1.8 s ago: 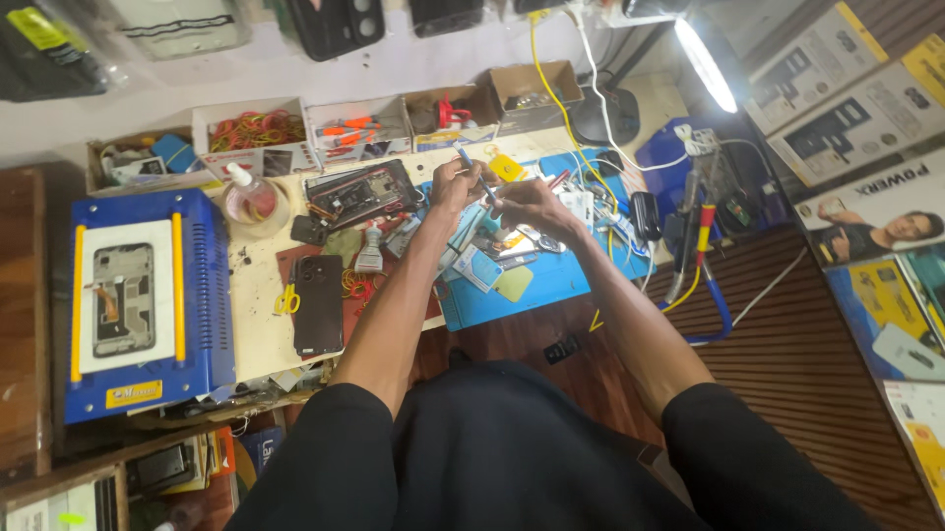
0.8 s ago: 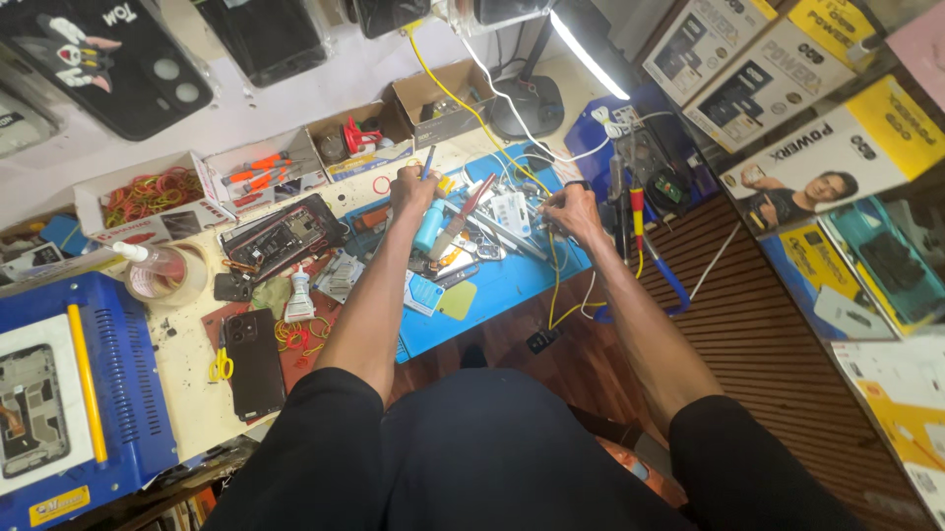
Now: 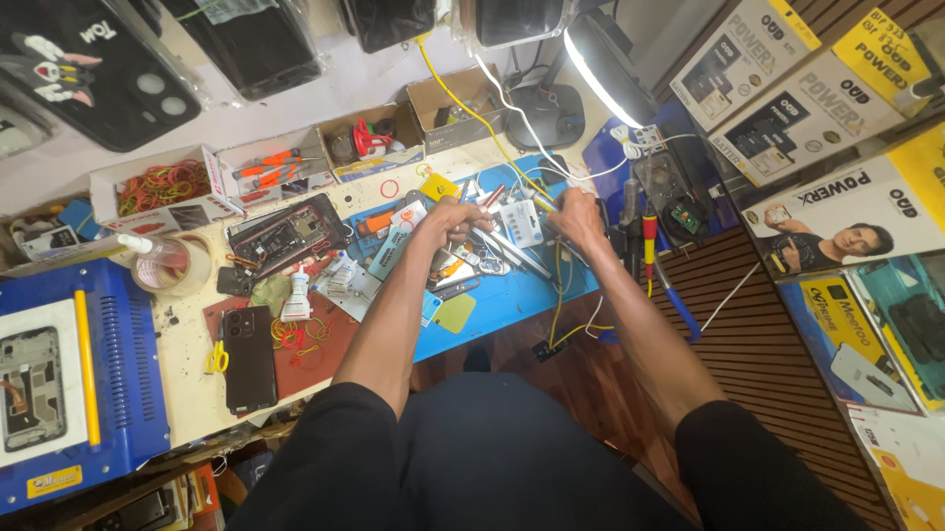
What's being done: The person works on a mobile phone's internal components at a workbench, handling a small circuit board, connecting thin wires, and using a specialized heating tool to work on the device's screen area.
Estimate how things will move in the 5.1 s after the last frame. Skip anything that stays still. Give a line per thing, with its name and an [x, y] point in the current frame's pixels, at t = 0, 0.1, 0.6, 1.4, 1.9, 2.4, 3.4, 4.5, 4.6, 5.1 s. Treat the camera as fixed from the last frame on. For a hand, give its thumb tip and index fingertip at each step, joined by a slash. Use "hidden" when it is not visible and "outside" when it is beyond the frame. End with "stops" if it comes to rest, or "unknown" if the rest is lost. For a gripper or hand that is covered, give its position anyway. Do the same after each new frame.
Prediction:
thin blue-handled tool: [421, 201] [421, 204] [418, 215] [260, 236] [247, 183] [224, 179] hidden hidden hidden hidden
yellow-green screwdriver: [545, 204] [542, 193] [437, 210] [280, 237] [263, 176] [254, 166] hidden hidden hidden hidden
long tool with dark red handle: [489, 201] [489, 201] hidden hidden hidden hidden hidden [384, 198] [365, 201] [397, 210]
teal squeeze bottle: [421, 244] [421, 244] [421, 244] [421, 244] [421, 244] [421, 244] [421, 244] [421, 244] [421, 244] [434, 226]
left hand: [480, 216]/[486, 217] [478, 210]/[484, 211] [419, 181]/[433, 193] [265, 225]/[264, 218] [246, 170]/[248, 167] [242, 171]/[238, 165] [390, 202]/[395, 205] [396, 212]/[395, 220] [382, 216]/[379, 220] [404, 237]/[404, 237]
right hand: [550, 216]/[559, 202] [545, 209]/[555, 202] [438, 222]/[434, 217] [296, 236]/[285, 227] [276, 181]/[275, 164] [266, 174]/[273, 156] [416, 209]/[403, 191] [489, 245]/[490, 237] [492, 242]/[492, 232] [425, 248]/[443, 232]

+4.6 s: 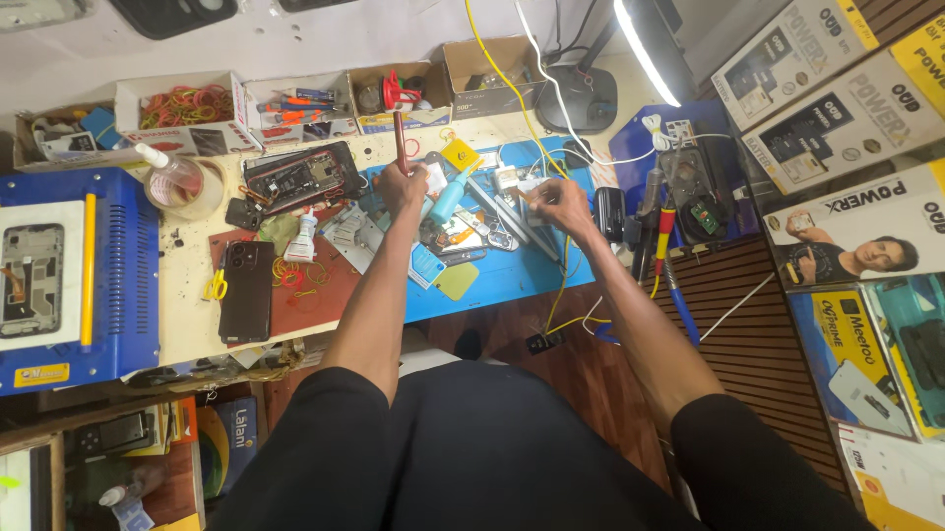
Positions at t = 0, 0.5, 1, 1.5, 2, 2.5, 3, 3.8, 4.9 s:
long tool with dark red handle: [400, 149] [429, 163] [362, 138] [356, 127] [391, 148] [369, 147] [360, 161] [241, 86] hidden
teal squeeze bottle: [449, 199] [466, 187] [495, 116] [492, 113] [484, 109] stops
orange-handled screwdriver: [397, 174] [397, 174] [397, 174] [397, 174] [397, 179] [386, 142] [368, 137] [279, 86] [279, 87]
orange and white plastic packet: hidden [437, 180] [437, 180] [437, 180] [433, 174] [462, 180] [472, 183] hidden [472, 181]
left hand: [424, 163]/[420, 167] [442, 189]/[441, 189] [384, 148]/[385, 154] [374, 157]/[366, 146] [379, 168]/[377, 162] [385, 167]/[380, 162] [365, 137]/[376, 147] [265, 90]/[277, 89] [423, 173]/[414, 160]
right hand: [533, 209]/[534, 199] [464, 203]/[483, 191] [482, 133]/[496, 116] [487, 126]/[504, 106] [424, 175]/[427, 136] [465, 171]/[464, 159] [467, 168]/[453, 148] [282, 86]/[284, 59] [485, 181]/[482, 167]

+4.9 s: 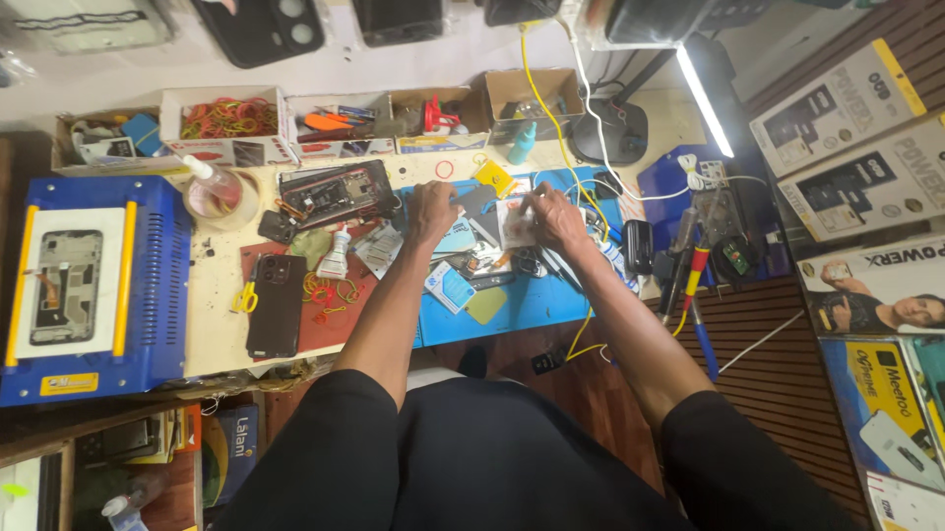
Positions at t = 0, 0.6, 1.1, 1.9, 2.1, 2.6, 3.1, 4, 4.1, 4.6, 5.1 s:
orange and white plastic packet: [517, 221] [531, 251] [532, 242] stops
flat dark gray sheet: [478, 211] [449, 192] [460, 195] [513, 117] [529, 96] [517, 107] [517, 107] [517, 107] [517, 107] [517, 107] hidden
flat light blue box: [456, 236] [456, 236] [456, 236] [456, 236] [456, 236] [448, 240] [488, 207] [373, 209] [379, 209] [466, 187] [499, 114]
left hand: [464, 207]/[456, 194] [451, 188]/[444, 178] [438, 165]/[458, 168] [447, 149]/[456, 164] [456, 168]/[457, 167] [438, 219]/[451, 206] [439, 245]/[435, 225] [366, 195]/[381, 190] [376, 203]/[386, 188] [454, 157]/[466, 158] [433, 141]/[459, 162]
right hand: [526, 219]/[524, 206] [508, 230]/[506, 217] [475, 179]/[480, 168] [495, 136]/[504, 133] [525, 95]/[519, 95] [464, 249]/[459, 215] [498, 218]/[501, 203] [446, 231]/[438, 219] [453, 221]/[451, 219] [476, 190]/[474, 179] [493, 133]/[495, 128]

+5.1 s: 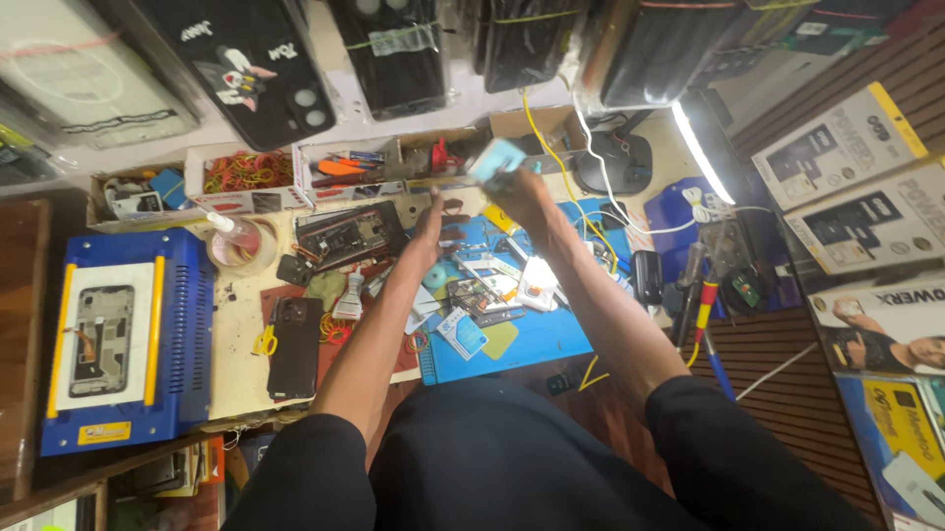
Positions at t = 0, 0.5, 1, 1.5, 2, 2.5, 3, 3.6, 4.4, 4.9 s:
flat light blue box: [496, 162] [527, 147] stops
small round teal spool: [434, 276] [429, 276] [425, 275] [438, 258] [446, 248] [437, 261] [438, 238] [460, 160] hidden hidden
left hand: [434, 189]/[460, 206] [419, 246]/[416, 245] [408, 270]/[409, 255] [425, 267]/[421, 250] [429, 249]/[431, 241] [435, 253]/[436, 243] [437, 224]/[438, 218] [423, 206]/[424, 203] [433, 271]/[429, 266] [436, 271]/[432, 263]
right hand: [492, 179]/[494, 174] [436, 274]/[430, 261] [420, 284]/[424, 261] [431, 274]/[436, 252] [433, 260]/[438, 240] [443, 249]/[443, 244] [444, 245]/[447, 226] [466, 197]/[463, 189] [453, 274]/[443, 255] [463, 270]/[449, 251]

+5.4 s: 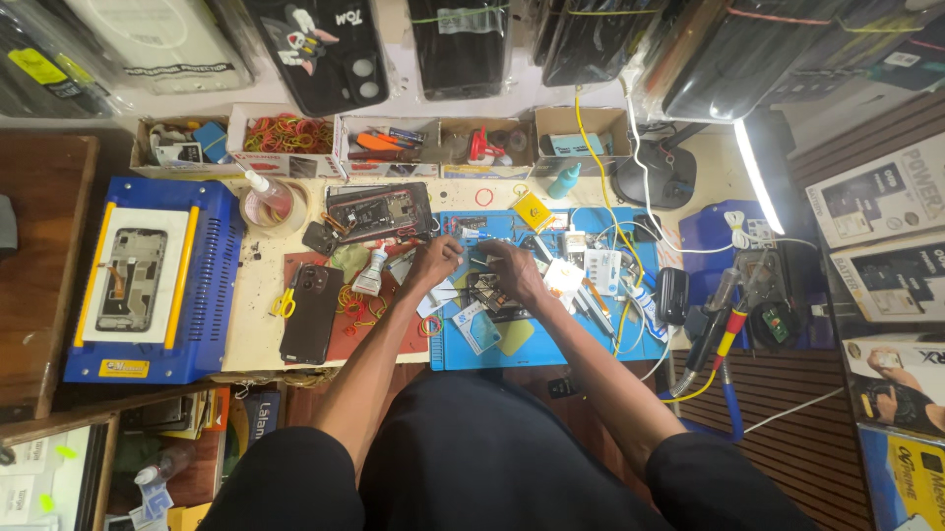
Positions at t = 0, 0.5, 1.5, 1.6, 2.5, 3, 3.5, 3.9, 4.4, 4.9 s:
orange and white plastic packet: [563, 279] [554, 297] [547, 294] [545, 290] [546, 271] hidden hidden hidden [550, 283] [596, 281]
slim metal tweezers: hidden [521, 263] [521, 263] [521, 263] [462, 205] [460, 181] [416, 147] hidden hidden hidden
left hand: [460, 261]/[458, 252] [464, 265]/[458, 259] [461, 258]/[470, 254] [461, 260]/[466, 257] [410, 179]/[410, 159] [380, 117]/[383, 112] [368, 136]/[358, 109] [384, 191]/[385, 186] [476, 272]/[473, 259] [499, 264]/[498, 249]
right hand: [491, 264]/[479, 244] [549, 259]/[546, 246] [546, 283]/[549, 264] [543, 281]/[547, 263] [479, 233]/[474, 222] [477, 204]/[476, 195] [441, 155]/[437, 144] [425, 176]/[425, 165] [540, 285]/[543, 267] [573, 283]/[577, 271]

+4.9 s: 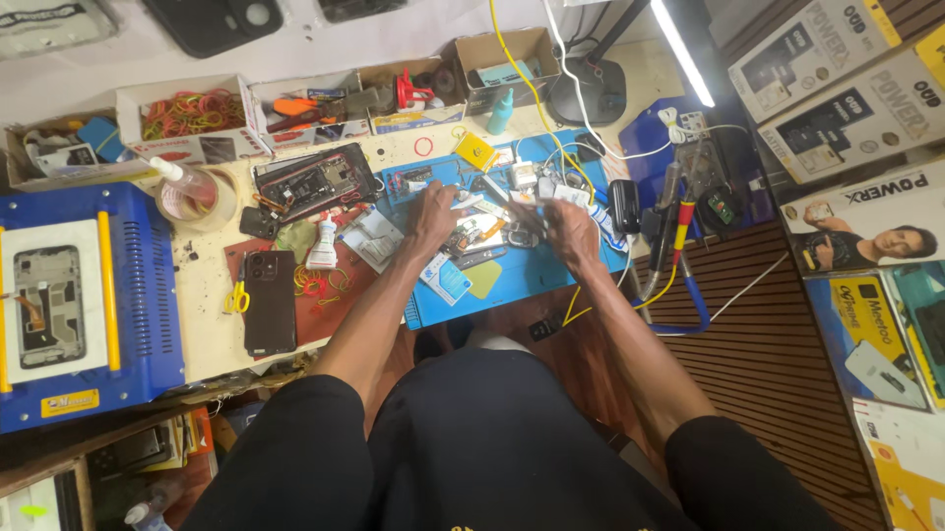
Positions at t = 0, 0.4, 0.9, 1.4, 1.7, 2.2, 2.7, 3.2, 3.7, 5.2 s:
orange and white plastic packet: [560, 214] [561, 185] [563, 190] [563, 190] [563, 190] [563, 190] [563, 190] [563, 190] [563, 190] [533, 197]
small white tube: [468, 202] [468, 199] [469, 194] [469, 190] [469, 201] [445, 209] [352, 134] hidden hidden hidden
long silver metal tool: hidden [547, 228] [543, 220] [518, 210] [530, 220] [522, 208] [462, 172] [322, 102] [301, 91] [301, 91]
left hand: [461, 212]/[457, 197] [486, 205]/[488, 206] [485, 196]/[497, 183] [478, 182]/[479, 186] [472, 178]/[490, 183] [455, 189]/[454, 168] [343, 120]/[342, 123] [263, 143]/[276, 138] [285, 155]/[294, 158] [506, 156]/[527, 141]
right hand: [537, 214]/[538, 202] [578, 187]/[589, 164] [551, 216]/[551, 205] [538, 233]/[543, 220] [536, 243]/[547, 232] [518, 190]/[516, 194] [439, 163]/[438, 166] [337, 98]/[328, 88] [348, 124]/[340, 117] [574, 193]/[582, 181]

